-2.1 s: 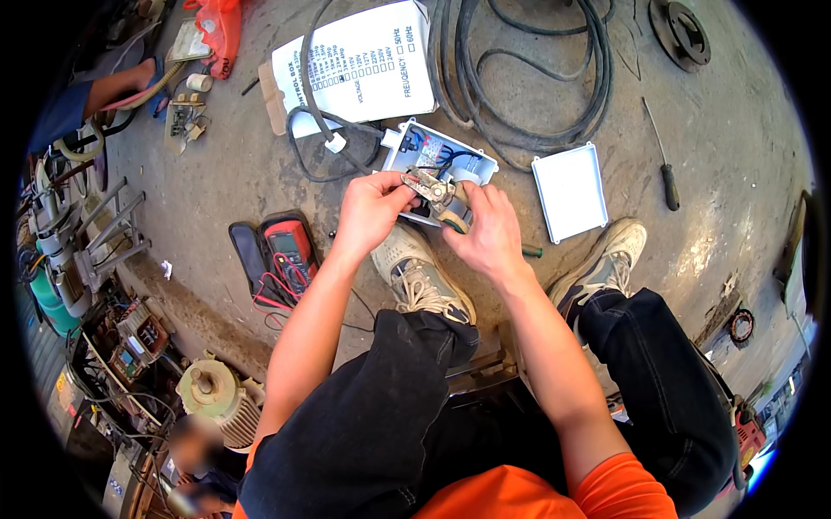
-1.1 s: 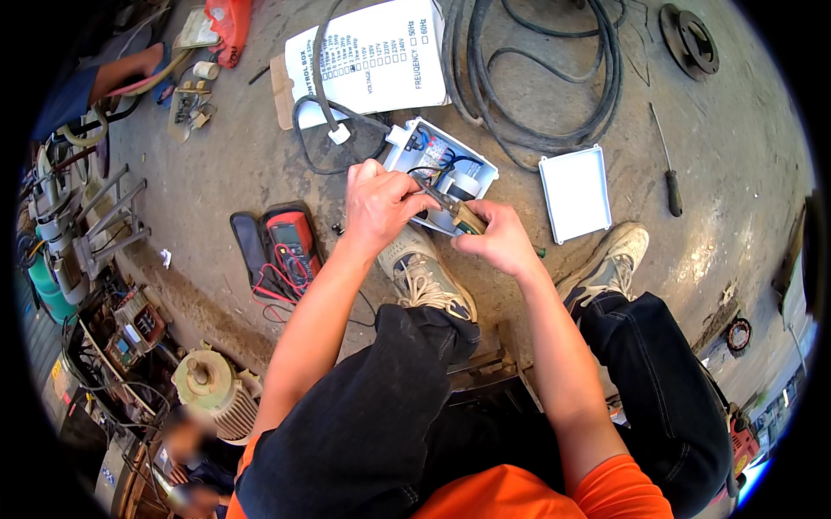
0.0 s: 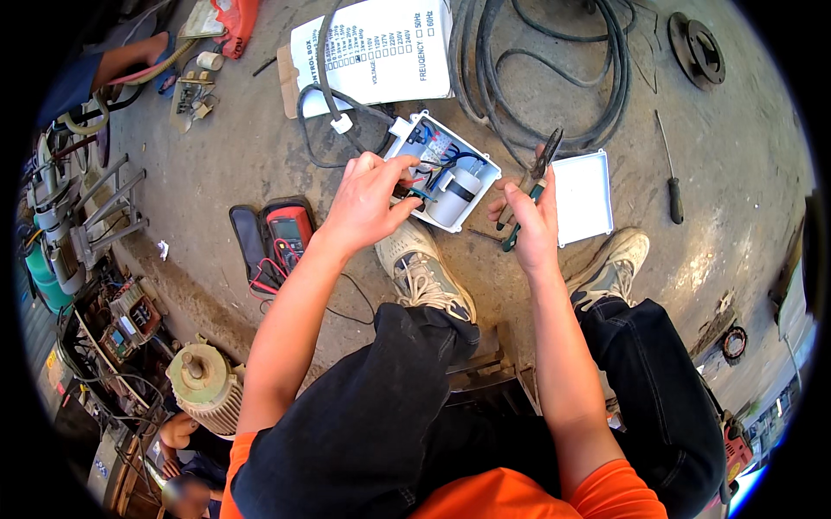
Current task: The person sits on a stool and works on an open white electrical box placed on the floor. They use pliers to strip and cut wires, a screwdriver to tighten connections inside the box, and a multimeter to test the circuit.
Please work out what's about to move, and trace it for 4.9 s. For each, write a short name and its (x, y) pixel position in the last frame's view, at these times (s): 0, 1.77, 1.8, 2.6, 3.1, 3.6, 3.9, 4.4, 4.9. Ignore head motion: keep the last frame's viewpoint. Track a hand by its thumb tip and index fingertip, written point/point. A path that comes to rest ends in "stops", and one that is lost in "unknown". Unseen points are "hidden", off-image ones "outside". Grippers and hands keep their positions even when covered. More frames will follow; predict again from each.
wire stripper pliers: (536, 182) (436, 201) (436, 201) (435, 206) (457, 223) (531, 189) (532, 196) (449, 219) (432, 214)
left hand: (417, 204)/(409, 182) (406, 185)/(410, 178) (406, 185)/(410, 178) (416, 191)/(411, 179) (436, 207)/(413, 195) (413, 208)/(406, 189) (406, 205)/(408, 195) (414, 196)/(412, 191) (408, 198)/(409, 197)
right hand: (507, 188)/(535, 152) (434, 233)/(448, 181) (434, 232)/(448, 180) (437, 232)/(443, 188) (451, 242)/(438, 207) (504, 192)/(537, 150) (518, 198)/(559, 155) (439, 244)/(458, 205) (425, 244)/(443, 199)

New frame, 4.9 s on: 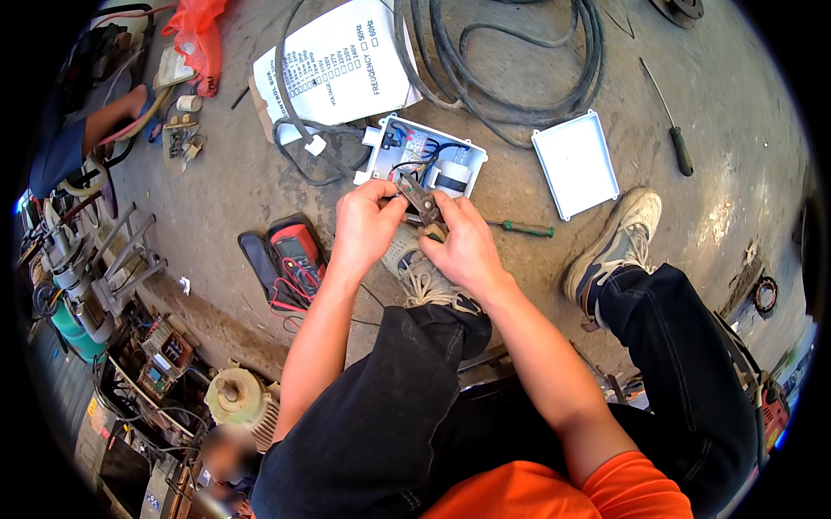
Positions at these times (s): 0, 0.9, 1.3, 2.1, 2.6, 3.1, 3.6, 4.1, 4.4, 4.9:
wire stripper pliers: (426, 209) (426, 207) (435, 212) (499, 180) (496, 254) hidden hidden hidden hidden hidden
left hand: (399, 198)/(400, 196) (398, 196)/(400, 192) (413, 207)/(404, 191) (422, 204)/(398, 186) (383, 186)/(382, 162) (372, 192)/(373, 145) (369, 192)/(386, 151) (380, 197)/(338, 149) (376, 189)/(357, 156) (400, 185)/(398, 159)
right hand: (424, 240)/(434, 193) (425, 240)/(435, 192) (437, 239)/(439, 199) (478, 187)/(485, 160) (492, 258)/(511, 243) (390, 194)/(394, 173) (405, 165)/(411, 160) (406, 191)/(411, 177) (411, 185)/(414, 175) (414, 172)/(418, 167)

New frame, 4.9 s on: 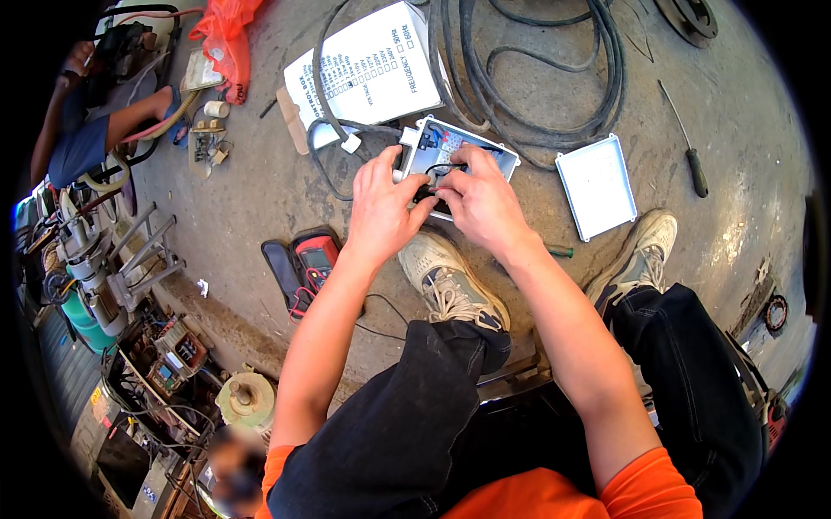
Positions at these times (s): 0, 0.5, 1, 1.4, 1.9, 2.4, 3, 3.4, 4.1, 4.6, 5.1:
wire stripper pliers: hidden hidden (519, 273) (519, 273) (519, 273) (519, 273) (524, 271) (399, 265) (408, 268) (367, 268) (370, 267)
open white electrical box: (456, 171) (455, 171) (454, 172) (455, 174) (452, 172) (433, 191) (409, 201) (415, 198) (417, 193) stops
long thick black cable: (322, 101) (322, 99) (331, 105) (345, 110) (358, 123) (350, 118) (344, 125) (354, 121) stops
left hand: (427, 203)/(425, 177) (410, 197)/(402, 160) (396, 193)/(417, 159) (397, 192)/(420, 160) (463, 230)/(476, 233) (436, 261)/(443, 262) (381, 258)/(397, 262) (388, 261)/(403, 265) (396, 263)/(408, 266) stops
right hand: (441, 191)/(446, 186) (442, 200)/(449, 193) (472, 206)/(472, 205) (506, 226)/(512, 228) (463, 283)/(470, 274) (534, 306)/(537, 252) (536, 285)/(543, 250) (439, 275)/(434, 259) (470, 276)/(472, 274) (429, 270)/(455, 260) (428, 273)/(448, 257)

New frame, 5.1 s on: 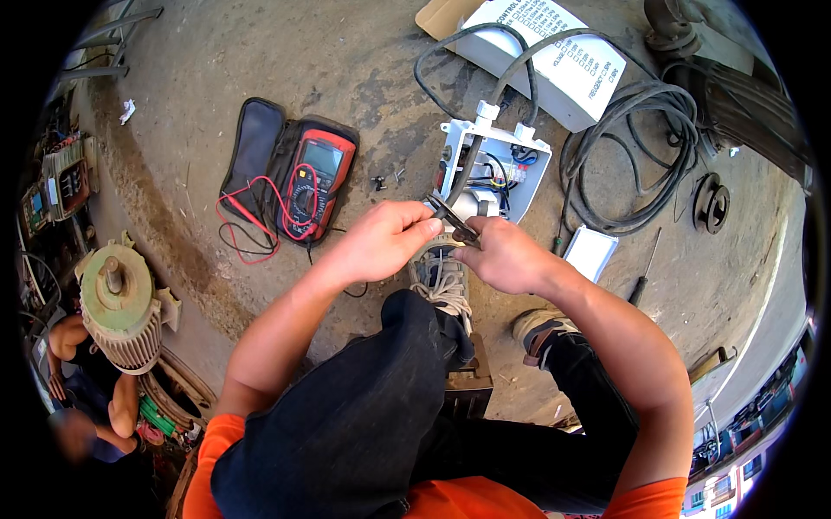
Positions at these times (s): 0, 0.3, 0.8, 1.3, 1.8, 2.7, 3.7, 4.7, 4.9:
wire stripper pliers: (461, 228) (466, 228) (466, 223) (465, 229) (466, 227) (468, 226) (520, 251) (557, 258) (552, 260)
open white electrical box: (492, 174) (495, 174) (495, 172) (493, 170) (493, 172) (492, 172) (481, 154) (488, 198) (489, 198)
long thick black cable: (503, 80) (506, 81) (510, 80) (510, 79) (509, 81) (504, 79) (497, 56) (496, 89) (499, 90)
left hand: (437, 225)/(436, 231) (440, 226)/(431, 233) (442, 228)/(433, 222) (441, 215)/(443, 232) (432, 207)/(443, 231) (442, 215)/(451, 229) (456, 162)/(476, 162) (489, 229)/(497, 218) (489, 231)/(498, 219)
right hand: (458, 253)/(468, 246) (468, 250)/(478, 245) (469, 252)/(489, 251) (461, 248)/(466, 243) (457, 246)/(457, 239) (459, 245)/(457, 236) (479, 244)/(489, 233) (553, 284)/(569, 237) (549, 287)/(563, 240)

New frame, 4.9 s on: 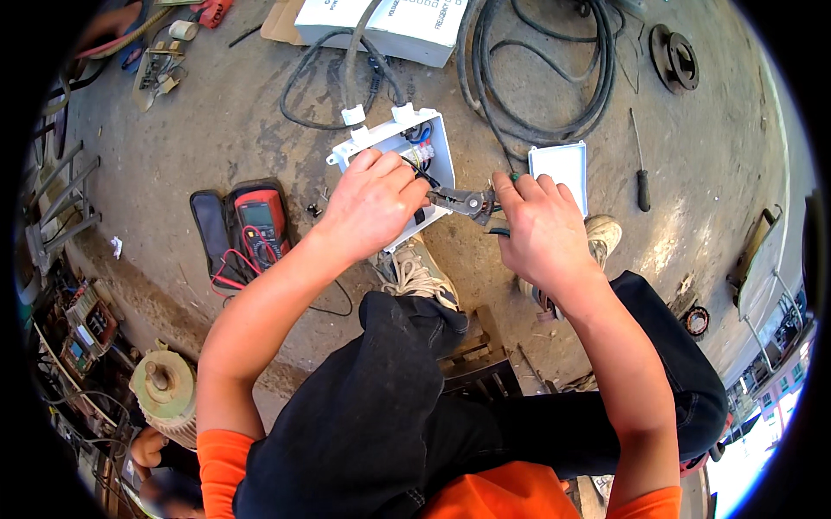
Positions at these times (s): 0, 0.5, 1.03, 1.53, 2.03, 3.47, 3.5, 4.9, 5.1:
wire stripper pliers: (479, 205) (477, 207) (473, 213) (487, 199) (496, 173) (506, 196) (506, 194) (518, 201) (510, 199)
open white electrical box: (400, 175) (401, 175) (399, 176) (407, 178) (424, 178) (428, 175) (428, 173) (439, 176) (444, 175)
long thick black cable: (349, 75) (350, 76) (350, 76) (344, 82) (344, 94) (357, 97) (357, 96) (360, 94) (365, 95)
left hand: (418, 204)/(418, 190) (417, 206)/(421, 190) (416, 207)/(417, 191) (455, 206)/(415, 194) (476, 170)/(433, 174) (468, 211)/(451, 190) (474, 212)/(452, 193) (453, 169)/(458, 151) (463, 169)/(465, 155)
right hand: (515, 231)/(502, 175) (515, 231)/(504, 179) (510, 234)/(503, 198) (523, 219)/(512, 176) (524, 200)/(521, 156) (546, 215)/(529, 171) (547, 211)/(530, 167) (520, 222)/(526, 189) (503, 221)/(511, 194)

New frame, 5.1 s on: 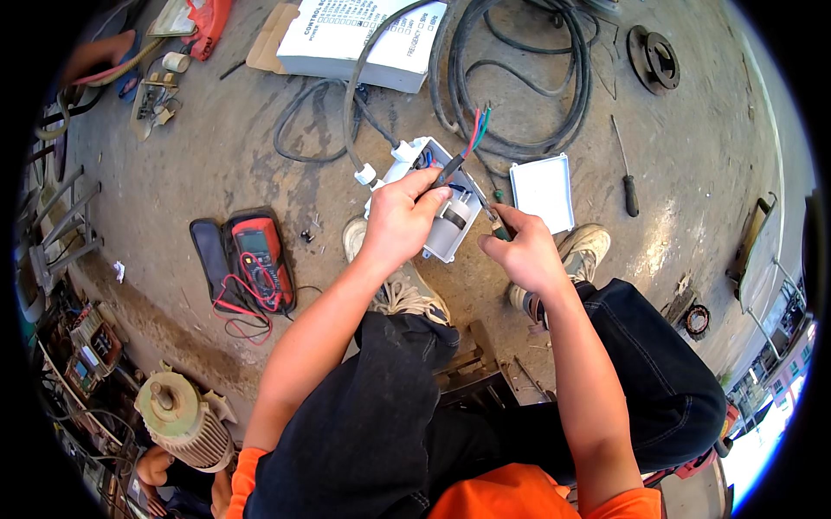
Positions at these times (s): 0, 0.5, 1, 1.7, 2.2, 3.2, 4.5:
wire stripper pliers: (493, 217) (487, 217) (480, 216) (490, 225) (477, 219) (489, 237) (488, 198)
open white electrical box: (427, 197) (433, 193) (431, 198) (441, 217) (429, 213) (420, 222) (431, 221)
left hand: (445, 191)/(446, 176) (444, 178)/(448, 157) (437, 190)/(444, 171) (443, 196)/(448, 182) (430, 196)/(434, 178) (469, 219)/(422, 227) (433, 189)/(439, 175)
right hand: (487, 239)/(495, 211) (477, 245)/(479, 220) (478, 243)/(493, 206) (489, 248)/(479, 211) (485, 249)/(483, 203) (496, 260)/(477, 225) (518, 231)/(510, 173)

